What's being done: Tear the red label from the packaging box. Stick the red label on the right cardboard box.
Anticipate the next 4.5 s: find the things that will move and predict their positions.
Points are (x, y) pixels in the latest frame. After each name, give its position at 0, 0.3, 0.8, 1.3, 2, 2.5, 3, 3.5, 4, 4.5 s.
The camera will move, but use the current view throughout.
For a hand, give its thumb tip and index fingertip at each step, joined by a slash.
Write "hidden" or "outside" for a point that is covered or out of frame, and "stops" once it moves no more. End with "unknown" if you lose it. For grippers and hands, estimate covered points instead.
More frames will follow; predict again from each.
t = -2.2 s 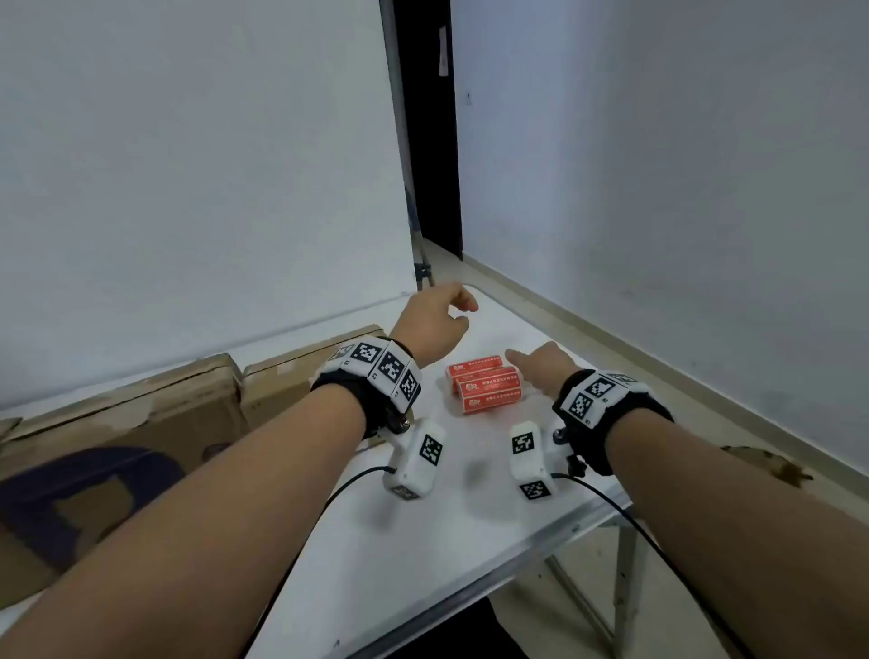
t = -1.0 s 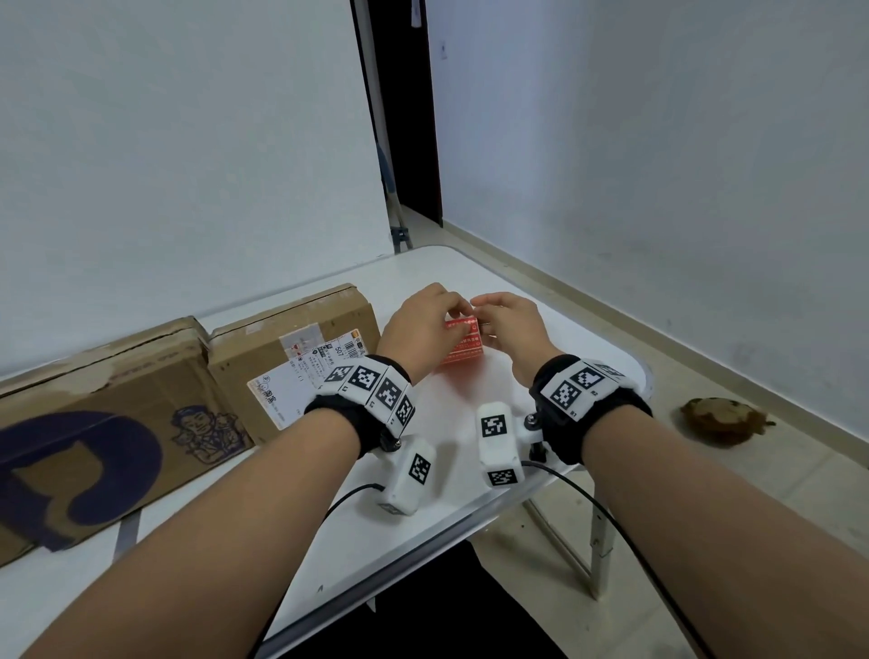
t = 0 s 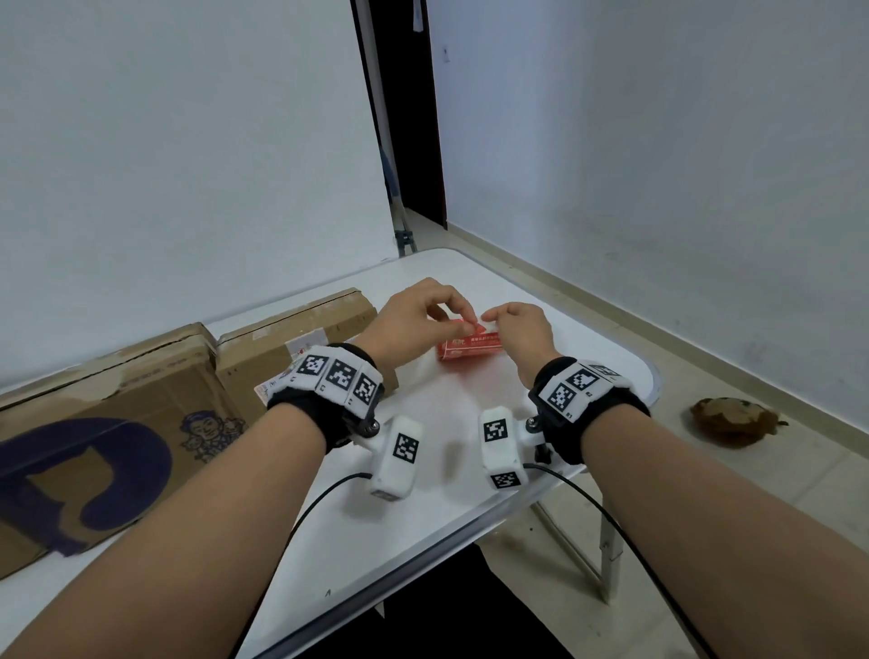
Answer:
curled sheet of red labels: (470, 347) (461, 335) (442, 351) stops
red label sticker: (475, 329) (454, 298) (390, 262) (337, 263) (298, 252) (292, 291) (294, 302) (289, 309) (292, 322) (295, 325)
left hand: (476, 329)/(472, 321) (448, 292)/(444, 287) (386, 248)/(386, 242) (330, 245)/(335, 241) (259, 315)/(278, 320) (275, 338)/(287, 351) (295, 342)/(285, 325) (301, 329)/(301, 325) (300, 340)/(303, 336) (301, 344)/(306, 338)
right hand: (509, 320)/(483, 316) (502, 311)/(481, 308) (451, 275)/(437, 267) (350, 247)/(352, 251) (312, 243)/(311, 252) (301, 283)/(301, 291) (303, 291)/(303, 301) (303, 297)/(299, 303) (304, 316)/(307, 313) (308, 322)/(308, 318)

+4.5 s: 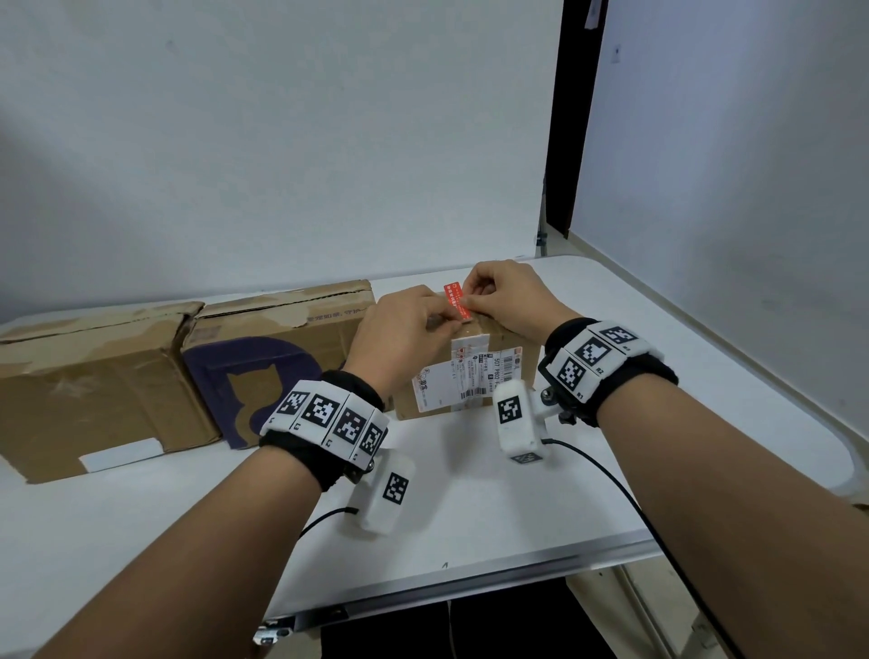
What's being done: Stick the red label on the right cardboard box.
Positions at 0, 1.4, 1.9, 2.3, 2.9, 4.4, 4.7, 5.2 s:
left hand: (460, 321)/(463, 316) (444, 300)/(459, 292) (445, 300)/(448, 296) (448, 306)/(441, 310) (469, 342)/(438, 319) (458, 336)/(462, 321) (448, 320)/(453, 321) (489, 265)/(497, 268)
right hand: (463, 301)/(464, 297) (488, 283)/(474, 285) (486, 285)/(472, 287) (488, 287)/(466, 284) (481, 307)/(458, 306) (489, 304)/(486, 319) (495, 311)/(481, 319) (574, 277)/(535, 268)

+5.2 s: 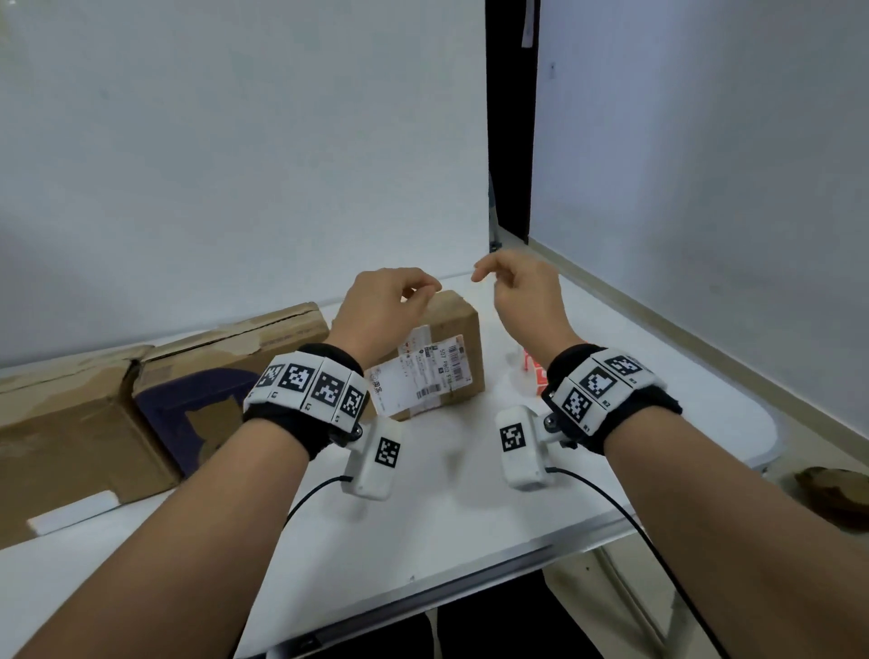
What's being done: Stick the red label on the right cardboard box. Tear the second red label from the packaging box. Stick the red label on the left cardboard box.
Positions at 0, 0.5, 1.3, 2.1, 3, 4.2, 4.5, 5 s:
curled sheet of red labels: (539, 376) (539, 376) (586, 364) (587, 359) (582, 361) hidden hidden hidden
red label sticker: hidden hidden hidden hidden (569, 339) (370, 264) (325, 276) (271, 273)
left hand: (431, 283)/(440, 285) (536, 286)/(554, 283) (569, 346)/(569, 339) (564, 337)/(578, 334) (577, 345)/(578, 337) (364, 248)/(364, 243) (306, 261)/(313, 254) (220, 327)/(233, 328)
right hand: (512, 287)/(476, 282) (586, 340)/(601, 337) (576, 340)/(567, 330) (579, 336)/(568, 333) (604, 340)/(576, 327) (382, 250)/(382, 253) (334, 262)/(334, 268) (282, 265)/(281, 273)

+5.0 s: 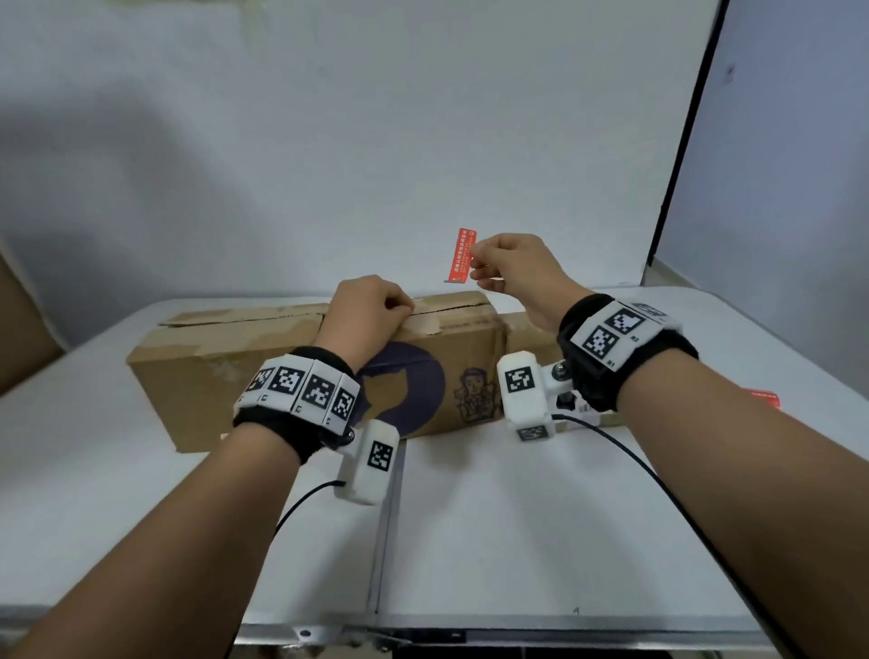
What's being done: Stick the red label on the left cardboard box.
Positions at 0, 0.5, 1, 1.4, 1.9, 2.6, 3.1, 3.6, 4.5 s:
red label sticker: (462, 255) (422, 285) (417, 292) (413, 294) (415, 305) (421, 313) stops
left hand: (406, 299)/(412, 302) (409, 311)/(407, 301) (418, 317)/(412, 307) (413, 312)/(414, 310) (421, 321)/(417, 319) (391, 329)/(421, 328) (391, 329)/(421, 328) (400, 316)/(420, 311) (393, 317)/(406, 309)
right hand: (474, 249)/(471, 257) (430, 277)/(426, 289) (430, 288)/(424, 296) (425, 301)/(425, 301) (419, 317)/(425, 309) (419, 316)/(431, 295) (421, 304)/(441, 291) (437, 293)/(443, 294) (453, 294)/(428, 301)

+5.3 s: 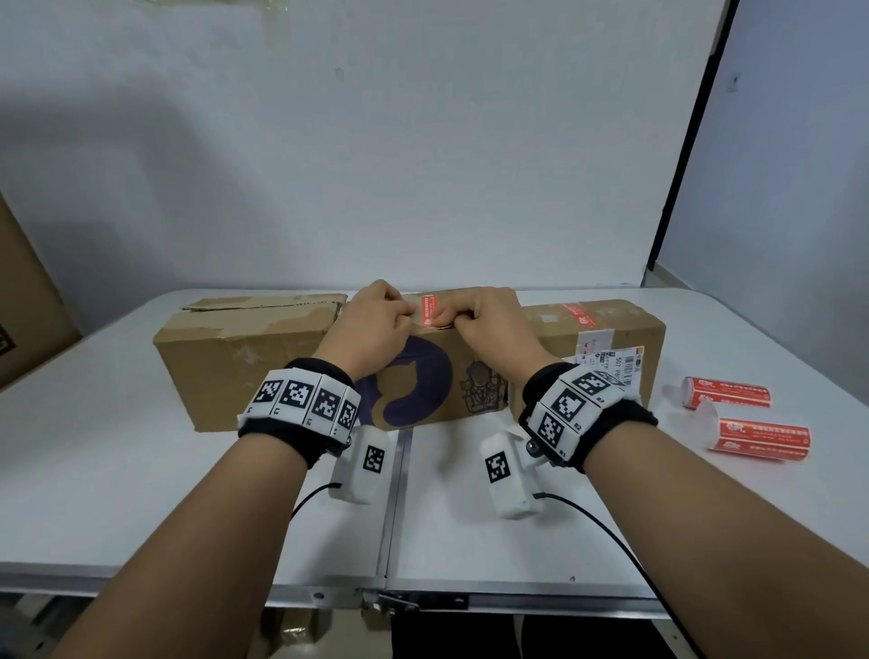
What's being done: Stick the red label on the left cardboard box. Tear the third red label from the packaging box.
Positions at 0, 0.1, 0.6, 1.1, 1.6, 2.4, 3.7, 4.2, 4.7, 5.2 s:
curled sheet of red labels: (758, 436) (758, 436) (758, 436) (758, 436) (758, 436) hidden (785, 427) (794, 426) (787, 423) (763, 410)
left hand: (401, 309)/(413, 307) (401, 309)/(413, 307) (401, 316)/(431, 311) (401, 325)/(428, 321) (385, 321)/(417, 331) (569, 253)/(599, 273) (792, 408)/(797, 399) (799, 398)/(808, 406) (805, 398)/(805, 398) (820, 386)/(813, 379)
right hand: (466, 316)/(436, 322) (466, 316)/(436, 323) (469, 319)/(441, 331) (469, 321)/(441, 332) (478, 318)/(449, 330) (664, 298)/(630, 297) (806, 404)/(808, 396) (806, 401)/(804, 391) (796, 404)/(799, 394) (811, 402)/(789, 388)

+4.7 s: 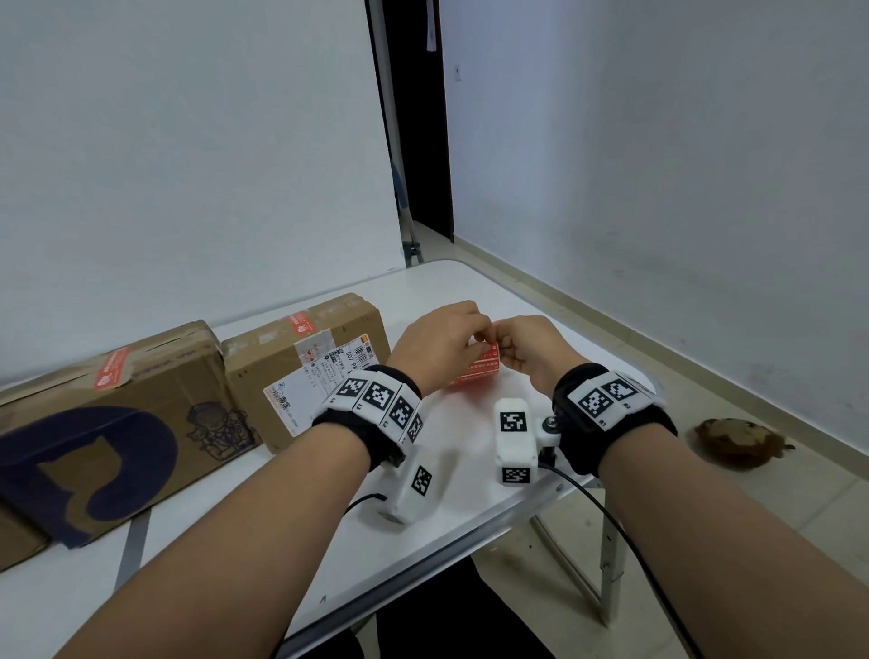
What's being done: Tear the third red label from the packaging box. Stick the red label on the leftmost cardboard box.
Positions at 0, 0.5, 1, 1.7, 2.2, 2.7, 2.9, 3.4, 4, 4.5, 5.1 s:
red label sticker: hidden (479, 334) (420, 288) (273, 274) (94, 291) outside outside outside outside outside outside
left hand: (485, 339)/(489, 339) (478, 331)/(474, 325) (418, 272)/(420, 268) (265, 255)/(270, 250) outside outside outside outside outside outside outside
right hand: (490, 344)/(489, 335) (504, 337)/(483, 333) (479, 303)/(467, 301) (285, 268)/(287, 269) (112, 287)/(113, 298) outside outside outside outside outside outside

